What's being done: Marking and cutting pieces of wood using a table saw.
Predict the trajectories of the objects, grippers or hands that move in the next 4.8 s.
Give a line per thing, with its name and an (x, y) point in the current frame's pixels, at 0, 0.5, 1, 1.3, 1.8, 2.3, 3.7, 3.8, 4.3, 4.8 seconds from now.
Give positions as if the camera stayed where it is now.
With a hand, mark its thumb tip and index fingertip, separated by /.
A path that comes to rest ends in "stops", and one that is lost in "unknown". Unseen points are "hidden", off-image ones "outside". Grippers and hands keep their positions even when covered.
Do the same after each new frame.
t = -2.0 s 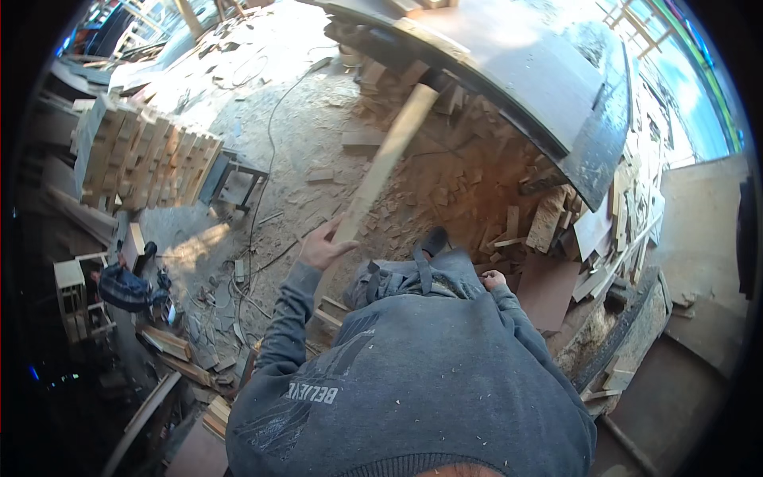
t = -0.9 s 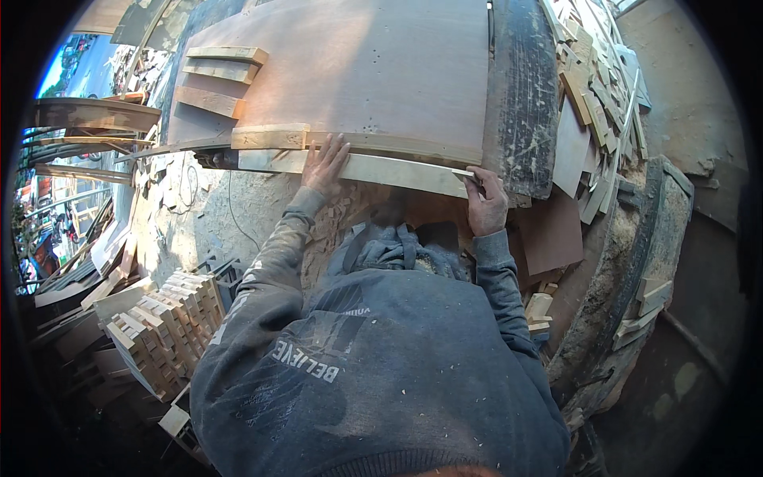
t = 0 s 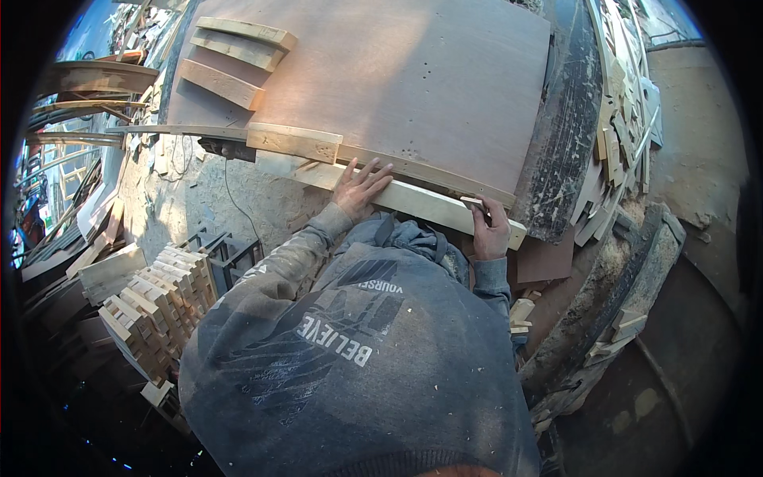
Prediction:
pale wooden plank: (391, 193) (404, 183) (396, 181) (401, 163) (395, 148) (392, 144) (420, 85) (423, 77) stops
plywood saw sled with fence: (381, 89) (381, 89) (381, 89) (396, 57) (396, 47) (390, 46) (424, 2) outside outside outside
small wooden spacer: (471, 200) (459, 207) (457, 201) (475, 191) (518, 169) (515, 167) (547, 116) stops
left hand: (370, 206)/(392, 177) (369, 195)/(386, 162) (361, 189)/(382, 160) (364, 172)/(386, 141) (399, 166)/(413, 133) (394, 160)/(408, 129) (426, 105)/(439, 61) (427, 95)/(444, 59) (423, 92)/(436, 64) (422, 90)/(434, 63)
right hand: (474, 207)/(479, 197) (453, 209)/(456, 196) (456, 200)/(457, 190) (469, 191)/(470, 180) (524, 171)/(524, 164) (522, 171)/(520, 163) (561, 201)/(572, 204) stops

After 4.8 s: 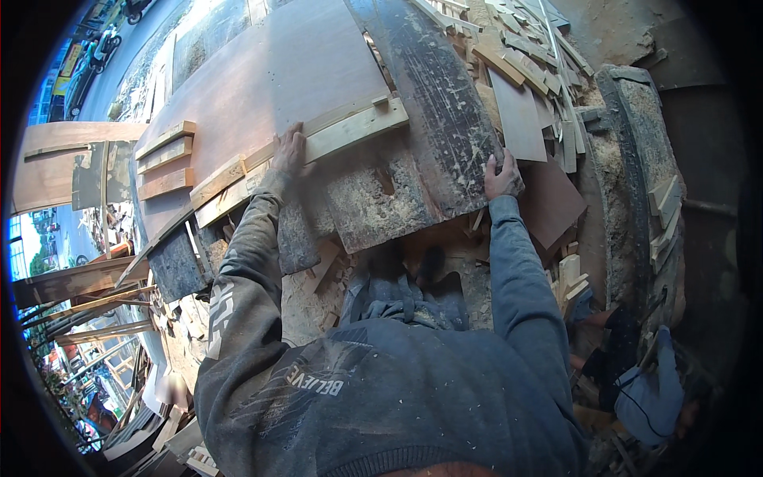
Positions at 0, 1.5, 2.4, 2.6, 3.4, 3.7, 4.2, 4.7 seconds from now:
pale wooden plank: (300, 151) (288, 112) (299, 144) (312, 209) (272, 292) (389, 148) (385, 157) (383, 159)
plywood saw sled with fence: (268, 86) (258, 60) (266, 82) (274, 131) (272, 143) stops
small wooden spacer: (379, 101) (379, 101) (379, 101) (379, 101) (430, 298) (450, 278) (521, 281) (531, 153)
left hand: (312, 163)/(303, 136) (302, 122)/(292, 86) (317, 153)/(305, 113) (334, 214)/(318, 171) (295, 308)/(299, 278) (356, 201)/(322, 189) (369, 163)/(356, 153) (359, 173)/(342, 155)
right hand: (492, 157)/(505, 145) (493, 158)/(507, 151) (499, 161)/(513, 150) (464, 172)/(478, 147) (433, 289)/(433, 284) (447, 270)/(453, 265) (522, 264)/(526, 266) (539, 132)/(537, 134)

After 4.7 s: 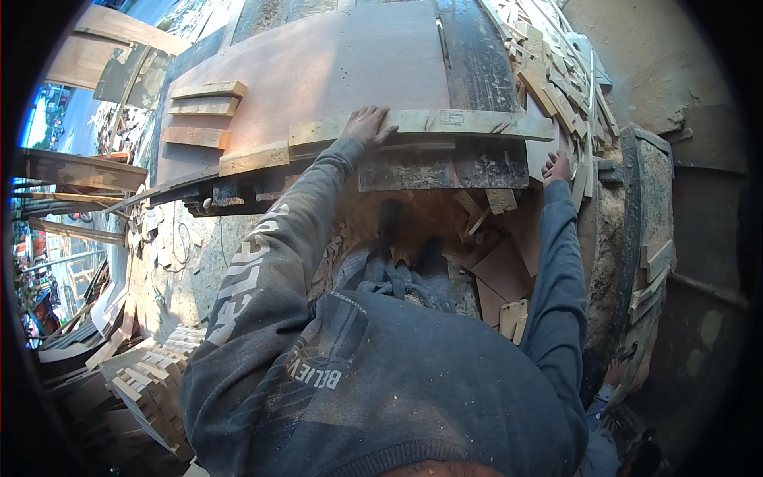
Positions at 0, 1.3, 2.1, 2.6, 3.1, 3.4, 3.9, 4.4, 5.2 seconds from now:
pale wooden plank: (423, 122) (423, 103) (421, 69) (419, 58) (377, 36) (376, 57) (371, 148) (236, 126) (198, 124)
plywood saw sled with fence: (322, 74) (330, 54) (334, 23) (336, 14) (338, 3) (341, 17) (325, 87) (319, 94) (319, 94)
small wooden spacer: (551, 163) hidden hidden hidden hidden hidden hidden hidden (468, 238)
short pale wood offcut: hidden hidden hidden hidden (522, 104) (538, 220) (556, 110) hidden hidden
left hand: (398, 124)/(388, 106) (387, 124)/(381, 81) (388, 84)/(380, 47) (387, 73)/(379, 35) (390, 51)/(377, 19) (389, 77)/(371, 46) (379, 150)/(375, 127) (217, 136)/(224, 108) (348, 363)/(344, 359)
right hand: (562, 151)/(560, 153) (547, 108)/(550, 115) (537, 74)/(536, 85) (536, 61)/(534, 69) (548, 143)/(548, 146) (531, 268)/(534, 263) (573, 162)/(580, 167) (489, 267)/(497, 269) (444, 242)/(448, 236)

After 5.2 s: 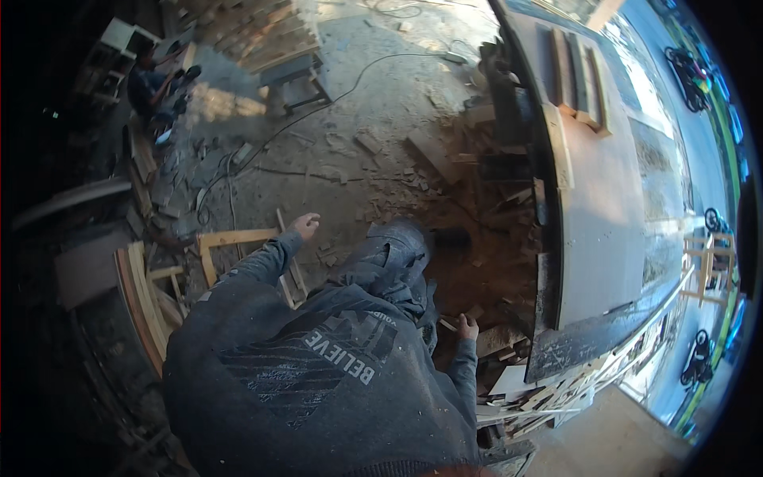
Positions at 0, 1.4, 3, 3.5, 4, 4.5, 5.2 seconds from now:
yellowish wooden plank: hidden (141, 306) (537, 235) (542, 235) (544, 233) (544, 232) (571, 233)
plywood saw sled with fence: (596, 197) (596, 197) (596, 197) (596, 197) (596, 197) (589, 215) (607, 211)
small wooden spacer: (448, 324) (357, 255) (544, 362) (544, 328) (541, 324) (542, 324) (575, 317)
left hand: (316, 223)/(317, 215) (159, 310)/(142, 313) (520, 221)/(548, 230) (524, 223)/(551, 233) (524, 220)/(551, 230) (528, 268)/(565, 260) (559, 261)/(589, 255)
right hand: (461, 312)/(461, 313) (327, 255)/(338, 254) (540, 367)/(548, 369) (549, 334)/(554, 333) (544, 331)/(550, 329) (546, 329)/(551, 328) (542, 365)/(538, 376)

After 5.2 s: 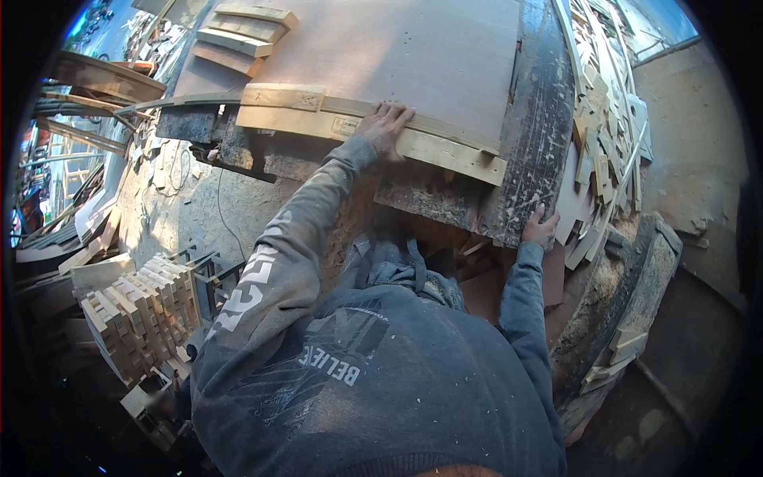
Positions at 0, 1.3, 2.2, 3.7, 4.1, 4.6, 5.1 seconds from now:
yellowish wooden plank: (372, 134) (395, 70) (406, 34) (318, 119) (485, 138) (474, 135) (462, 135)
plywood saw sled with fence: (376, 54) (411, 5) outside (400, 85) (400, 85) (400, 85) (337, 80)
small wooden spacer: (489, 151) (489, 151) (489, 151) (424, 264) (472, 272) (532, 274) (551, 235)
left hand: (404, 156)/(411, 108) (410, 92)/(427, 52) (420, 54)/(434, 21) (329, 183)/(342, 167) (483, 137)/(463, 117) (465, 140)/(456, 113) (448, 149)/(449, 114)
right hand: (541, 204)/(556, 209) (541, 207)/(554, 209) (542, 209)/(554, 212) (430, 272)/(433, 263) (471, 274)/(477, 274) (532, 273)/(534, 274) (551, 236)/(558, 233)

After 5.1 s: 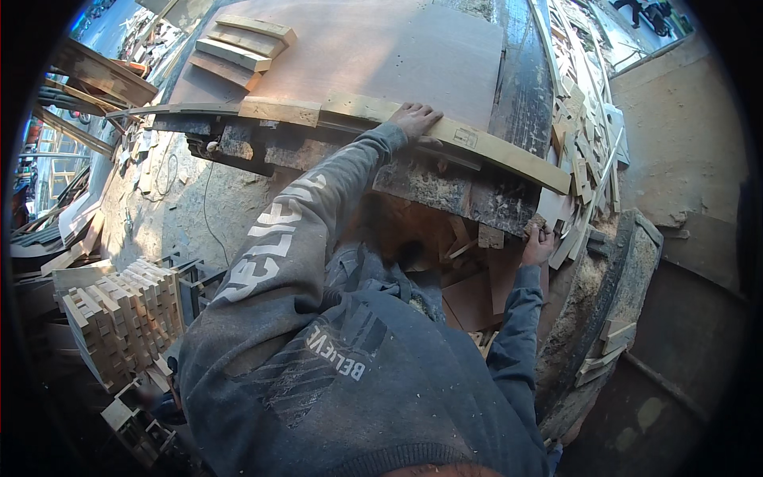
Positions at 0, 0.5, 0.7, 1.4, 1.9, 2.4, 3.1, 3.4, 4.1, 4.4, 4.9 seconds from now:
yellowish wooden plank: (451, 131) (448, 137) (447, 142) (458, 94) (458, 84) (461, 77) (420, 75) (393, 145) (303, 89) (237, 48) (237, 48)
plywood saw sled with fence: (364, 60) (396, 52) (409, 49) (410, 12) (415, 4) (407, 2) (409, 24) (384, 72) (359, 77) stops
small wooden spacer: (535, 224) (535, 242) (535, 245) (548, 183) (548, 152) (552, 146) (515, 325) (529, 295) hidden hidden hidden
short yellowish wood offcut: hidden hidden hidden hidden hidden hidden (537, 279) (566, 254) hidden hidden hidden
left hand: (439, 144)/(439, 113) (426, 159)/(432, 112) (425, 160)/(430, 113) (437, 105)/(442, 65) (440, 95)/(448, 56) (443, 85)/(447, 49) (438, 102)/(442, 63) (413, 170)/(419, 127) (296, 99)/(317, 76) (215, 84)/(223, 60) (264, 328)/(265, 330)
right hand: (535, 224)/(542, 222) (540, 240)/(541, 239) (542, 241)/(541, 238) (563, 164)/(552, 165) (565, 124)/(560, 132) (567, 116)/(562, 124) (533, 315)/(526, 308) (552, 289)/(538, 272) (513, 308)/(516, 312) (444, 271)/(447, 275) (426, 227)/(427, 235)

